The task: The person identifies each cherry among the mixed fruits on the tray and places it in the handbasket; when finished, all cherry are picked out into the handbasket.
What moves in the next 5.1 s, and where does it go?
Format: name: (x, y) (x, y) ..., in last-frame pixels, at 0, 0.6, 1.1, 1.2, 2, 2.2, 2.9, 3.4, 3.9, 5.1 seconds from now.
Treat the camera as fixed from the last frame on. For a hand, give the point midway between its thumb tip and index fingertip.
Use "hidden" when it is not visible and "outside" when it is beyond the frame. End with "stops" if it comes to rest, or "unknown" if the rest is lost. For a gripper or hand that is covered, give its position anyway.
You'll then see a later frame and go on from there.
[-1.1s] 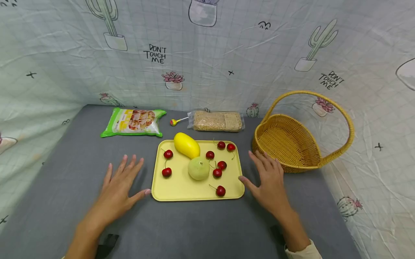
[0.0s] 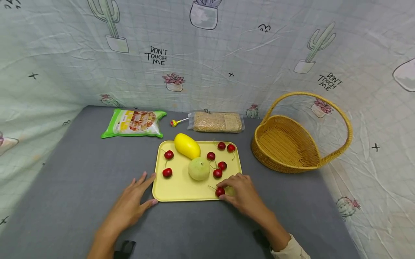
red cherry with stem: (220, 192) (219, 191) (225, 182) (227, 181) (250, 163) (253, 160) (265, 153) (271, 149) (274, 146) (271, 139)
right hand: (217, 194) (216, 193) (223, 185) (225, 183) (248, 165) (252, 162) (264, 155) (270, 150) (274, 146) (270, 138)

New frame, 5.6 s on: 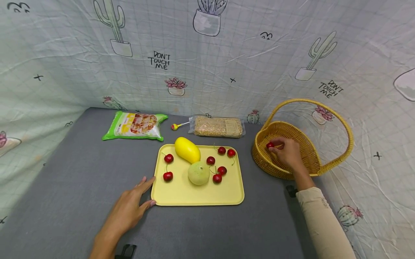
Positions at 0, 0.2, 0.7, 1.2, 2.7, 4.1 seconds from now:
right hand: (269, 145) (268, 146) (269, 145) (274, 138) (228, 157) (172, 183)

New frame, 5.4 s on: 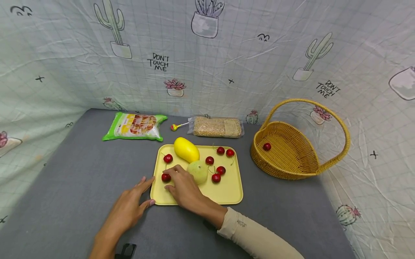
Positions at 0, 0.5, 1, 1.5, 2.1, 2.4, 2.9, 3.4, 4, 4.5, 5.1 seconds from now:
red cherry with stem: (166, 178) (168, 185) (169, 187) (177, 183) (190, 177) (199, 172) (214, 165) (229, 157) (249, 150) (263, 147) (273, 144)
right hand: (162, 180) (164, 188) (165, 189) (173, 186) (187, 180) (196, 174) (211, 166) (228, 159) (249, 152) (262, 148) (273, 145)

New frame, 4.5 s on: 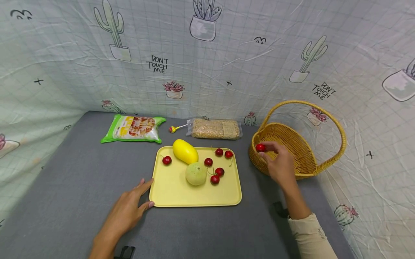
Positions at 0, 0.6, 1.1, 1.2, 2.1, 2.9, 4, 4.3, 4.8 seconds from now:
red cherry with stem: (261, 147) (271, 145) (273, 144) (273, 144) (275, 148) stops
right hand: (260, 149) (270, 146) (272, 145) (272, 144) (274, 149) (274, 143) (247, 162) (235, 170) (220, 182)

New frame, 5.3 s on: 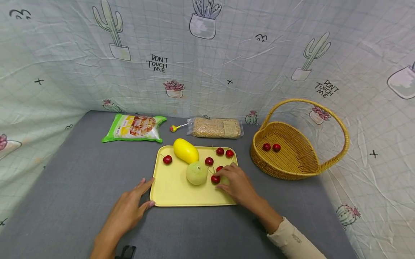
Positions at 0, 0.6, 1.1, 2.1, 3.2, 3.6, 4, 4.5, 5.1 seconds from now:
red cherry with stem: (215, 179) (216, 184) (217, 186) (229, 178) (249, 161) (260, 154) (268, 151) (277, 149) (283, 146)
right hand: (213, 183) (213, 188) (216, 190) (228, 182) (249, 163) (260, 156) (268, 153) (277, 150) (283, 146)

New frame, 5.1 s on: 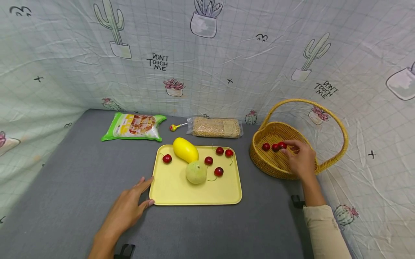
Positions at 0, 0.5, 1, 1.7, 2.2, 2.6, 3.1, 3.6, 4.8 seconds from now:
right hand: (282, 146) (285, 142) (284, 143) (283, 149) (284, 144) (285, 139) (282, 140) (267, 145) (229, 170)

